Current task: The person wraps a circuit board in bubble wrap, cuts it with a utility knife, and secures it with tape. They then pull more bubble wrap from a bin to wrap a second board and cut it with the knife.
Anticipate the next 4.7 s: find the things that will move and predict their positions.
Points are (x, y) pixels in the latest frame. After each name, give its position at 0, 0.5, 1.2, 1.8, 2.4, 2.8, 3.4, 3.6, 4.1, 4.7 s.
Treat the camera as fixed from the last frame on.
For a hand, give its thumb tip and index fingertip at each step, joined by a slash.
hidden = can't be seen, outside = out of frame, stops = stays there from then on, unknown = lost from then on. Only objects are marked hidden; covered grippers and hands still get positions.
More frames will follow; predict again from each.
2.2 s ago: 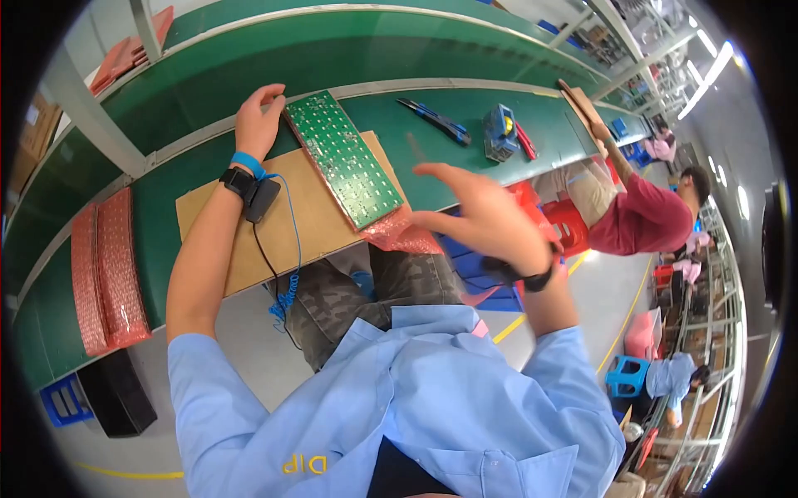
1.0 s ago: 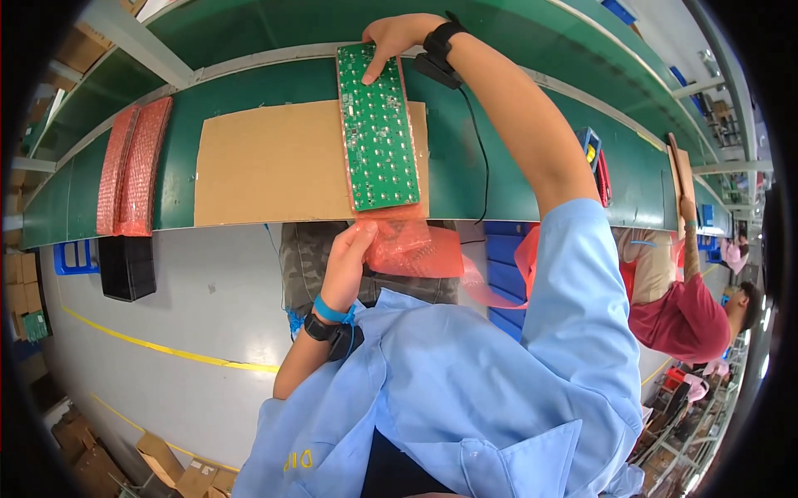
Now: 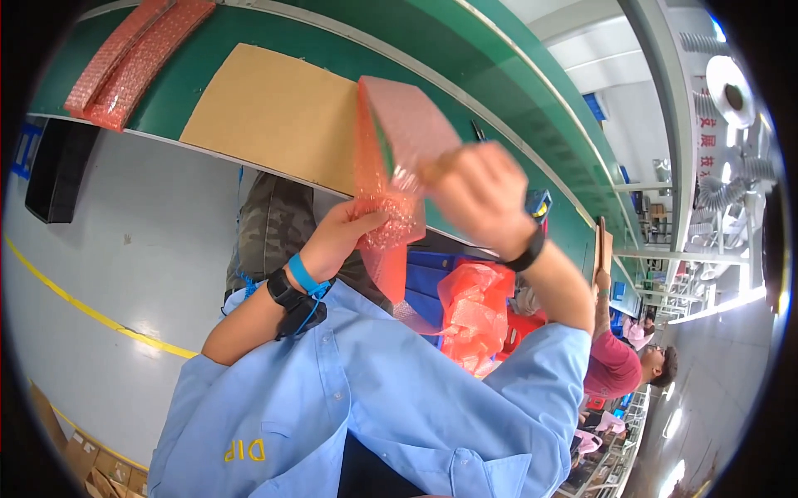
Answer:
green circuit board: (401, 134) (380, 160) (384, 175) (379, 129) (380, 121) (390, 111) stops
long pink bubble wrap strip: (389, 237) (375, 278) (360, 259) (377, 244) (361, 236) (351, 228) (366, 250) (380, 234) stops
blue and black utility knife: (479, 132) (479, 132) (479, 132) (479, 132) (479, 132) (479, 132) (479, 132) (479, 132) (503, 155) (417, 239)
left hand: (381, 217)/(390, 212) (359, 260)/(362, 224) (347, 252)/(402, 228) (368, 195)/(405, 183) (368, 181)/(410, 165) (362, 173)/(403, 158) (353, 184)/(377, 165) (351, 192)/(372, 168) (349, 188)/(371, 165) (352, 177)/(376, 164)
right hand: (432, 183)/(434, 175) (379, 228)/(369, 201) (346, 269)/(348, 273) (370, 262)/(370, 270) (356, 265)/(355, 273) (339, 262)/(338, 266) (388, 265)/(392, 257) (478, 198)/(481, 188) (493, 184)/(501, 179) (382, 268)/(396, 256)

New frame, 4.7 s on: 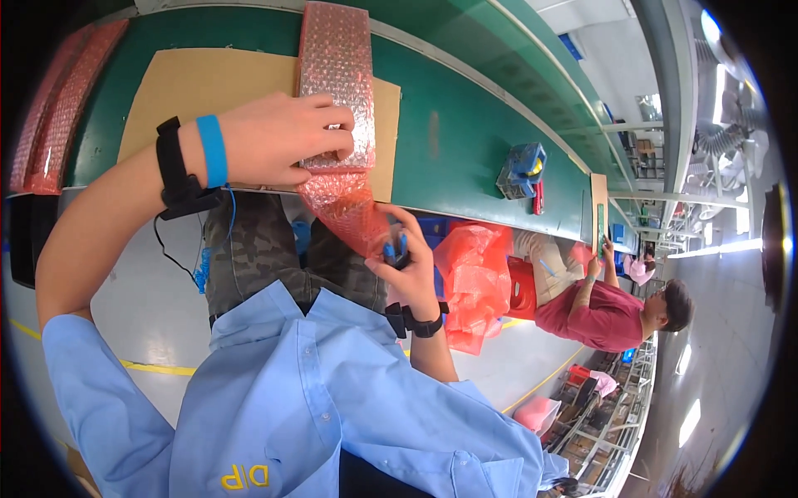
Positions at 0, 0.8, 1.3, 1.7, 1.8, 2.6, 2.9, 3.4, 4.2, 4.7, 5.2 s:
green circuit board: (337, 82) (341, 66) (347, 67) (343, 72) (342, 71) (343, 60) (344, 66) (342, 79) stops
long pink bubble wrap strip: (355, 222) (321, 233) (337, 233) (327, 213) (327, 213) (315, 246) (308, 263) (329, 241) stops
blue and black utility knife: (397, 247) (346, 268) (404, 261) (403, 144) (396, 131) (328, 88) (323, 90) (332, 159) (331, 163) (334, 166) (337, 166)
left hand: (310, 170)/(334, 149) (322, 143)/(341, 125) (295, 188)/(334, 121) (303, 201)/(319, 120) (302, 203)/(313, 121) (311, 271)/(300, 257) (286, 293)/(286, 278) (304, 215)/(310, 217) (296, 198)/(311, 217) (299, 188)/(313, 219) (299, 188)/(307, 225)
right hand: (367, 261)/(380, 245) (319, 294)/(321, 276) (380, 282)/(392, 253) (374, 195)/(384, 161) (369, 184)/(380, 153) (332, 120)/(343, 93) (326, 122)/(341, 89) (344, 175)/(345, 143) (340, 178)/(337, 155) (344, 179)/(341, 156) (349, 179)/(353, 160)

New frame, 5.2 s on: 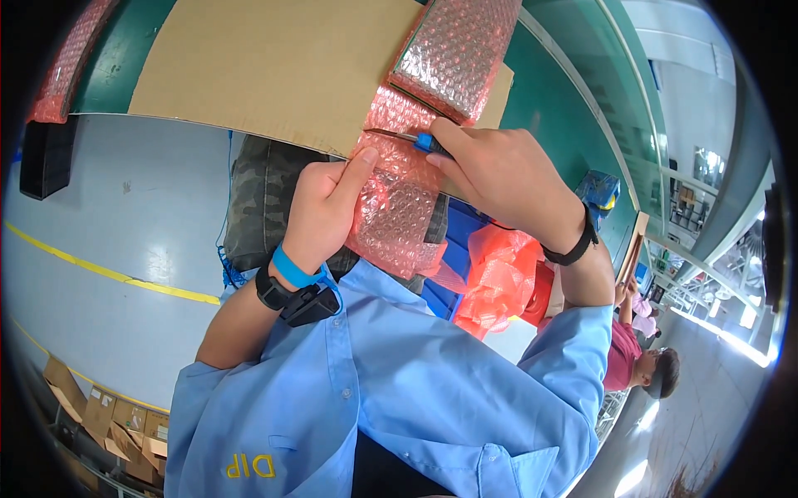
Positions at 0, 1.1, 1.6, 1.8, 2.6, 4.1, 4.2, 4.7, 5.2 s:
green circuit board: (456, 52) (456, 52) (456, 52) (456, 52) (461, 25) stops
long pink bubble wrap strip: (391, 224) (381, 220) (349, 246) (346, 232) (374, 209) (508, 272) stops
blue and black utility knife: (424, 142) (515, 203) (546, 150) (600, 194) stops
left hand: (371, 154)/(367, 196) (365, 156)/(375, 191) (323, 239)/(322, 215) (302, 214)/(292, 174) (356, 180)/(354, 154) (564, 200)/(609, 195) (563, 202)/(607, 194) (571, 208)/(613, 196) (574, 207)/(613, 192)
right hand: (434, 163)/(445, 142) (514, 217)/(520, 204) (534, 154)/(553, 135) (450, 163)/(458, 142) (406, 122)/(415, 115) (591, 202)/(578, 198) (580, 200)/(569, 200) (601, 208)/(591, 201) (571, 227)/(557, 224)

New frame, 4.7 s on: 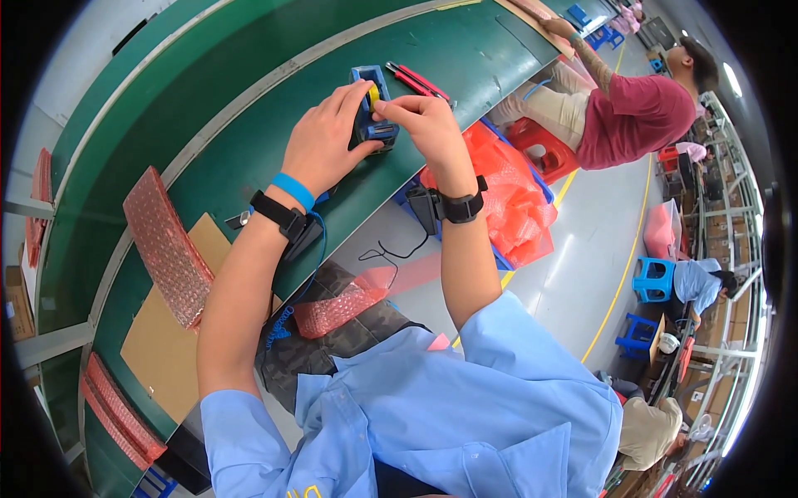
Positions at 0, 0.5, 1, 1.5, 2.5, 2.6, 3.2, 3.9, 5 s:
piece of clear tape: hidden (386, 152) (382, 158) (379, 142) (381, 133) (381, 132) (379, 129) (379, 130) (299, 264)
left hand: (376, 142)/(371, 82) (373, 141)/(362, 85) (379, 150)/(374, 156) (379, 157)/(374, 159) (357, 147)/(377, 129) (357, 147)/(377, 129) (353, 143)/(375, 126) (358, 143)/(374, 127) (296, 269)/(295, 257)
right hand: (379, 107)/(375, 112) (387, 160)/(380, 175) (391, 161)/(381, 171) (383, 134)/(373, 143) (378, 133)/(371, 140) (379, 133)/(371, 140) (378, 130)/(372, 144) (379, 131)/(370, 140) (306, 256)/(284, 248)

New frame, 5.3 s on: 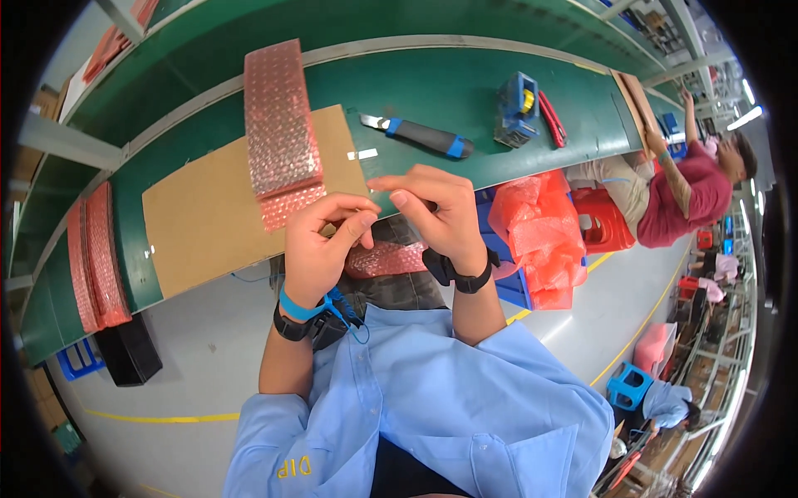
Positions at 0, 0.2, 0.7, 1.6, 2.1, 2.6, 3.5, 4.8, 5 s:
piece of clear tape: (377, 199) (358, 228) (327, 237) (332, 218) (336, 196) (323, 243) (285, 176) (298, 170) (298, 178)
left hand: (368, 215)/(372, 209) (347, 233)/(351, 230) (318, 250)/(321, 240) (292, 223)/(287, 217) (284, 223)/(283, 214) (280, 183)/(274, 169) (282, 176)/(272, 172) stops
right hand: (393, 191)/(380, 173) (375, 183)/(365, 171) (325, 232)/(327, 225) (343, 200)/(347, 192) (340, 188)/(343, 183) (313, 222)/(316, 213) (298, 177)/(296, 165) (291, 146)/(304, 125) (297, 130)/(315, 118)

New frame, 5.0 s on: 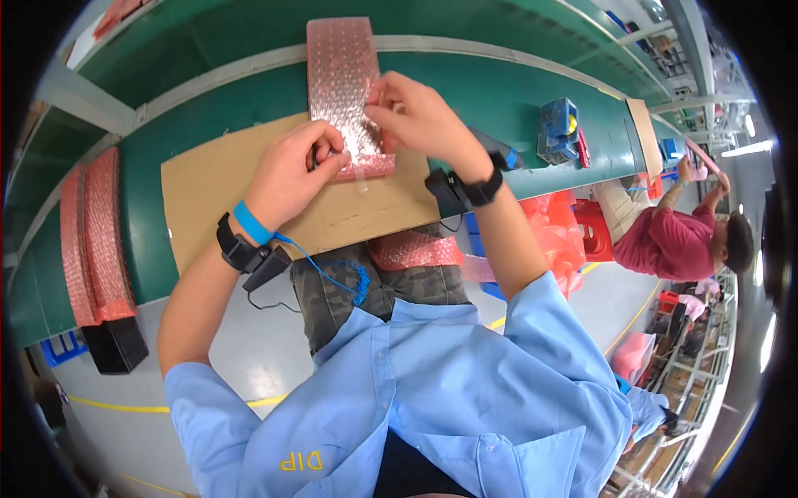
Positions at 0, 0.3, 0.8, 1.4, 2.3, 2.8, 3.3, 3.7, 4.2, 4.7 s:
green circuit board: (348, 100) (349, 96) (343, 89) (353, 86) (354, 82) (354, 97) (325, 177) (207, 291) (155, 332) (76, 254)
piece of clear tape: (360, 168) (362, 168) (345, 159) (359, 145) (359, 134) hidden hidden hidden hidden hidden
left hand: (344, 160)/(334, 153) (339, 156)/(328, 137) (327, 136)/(291, 97) (331, 124)/(331, 116) (316, 119)/(328, 118) (331, 148)/(340, 142) (265, 267)/(294, 219) (198, 368)/(228, 283) (149, 394)/(162, 312) (103, 291)/(64, 262)
right hand: (365, 117)/(381, 108) (380, 155)/(394, 136) (363, 134)/(372, 123) (373, 156)/(371, 177) (364, 140)/(356, 149) (403, 125)/(375, 126) (366, 254)/(346, 209) (272, 346)/(244, 322) (233, 367)/(228, 366) (262, 347)/(256, 351)

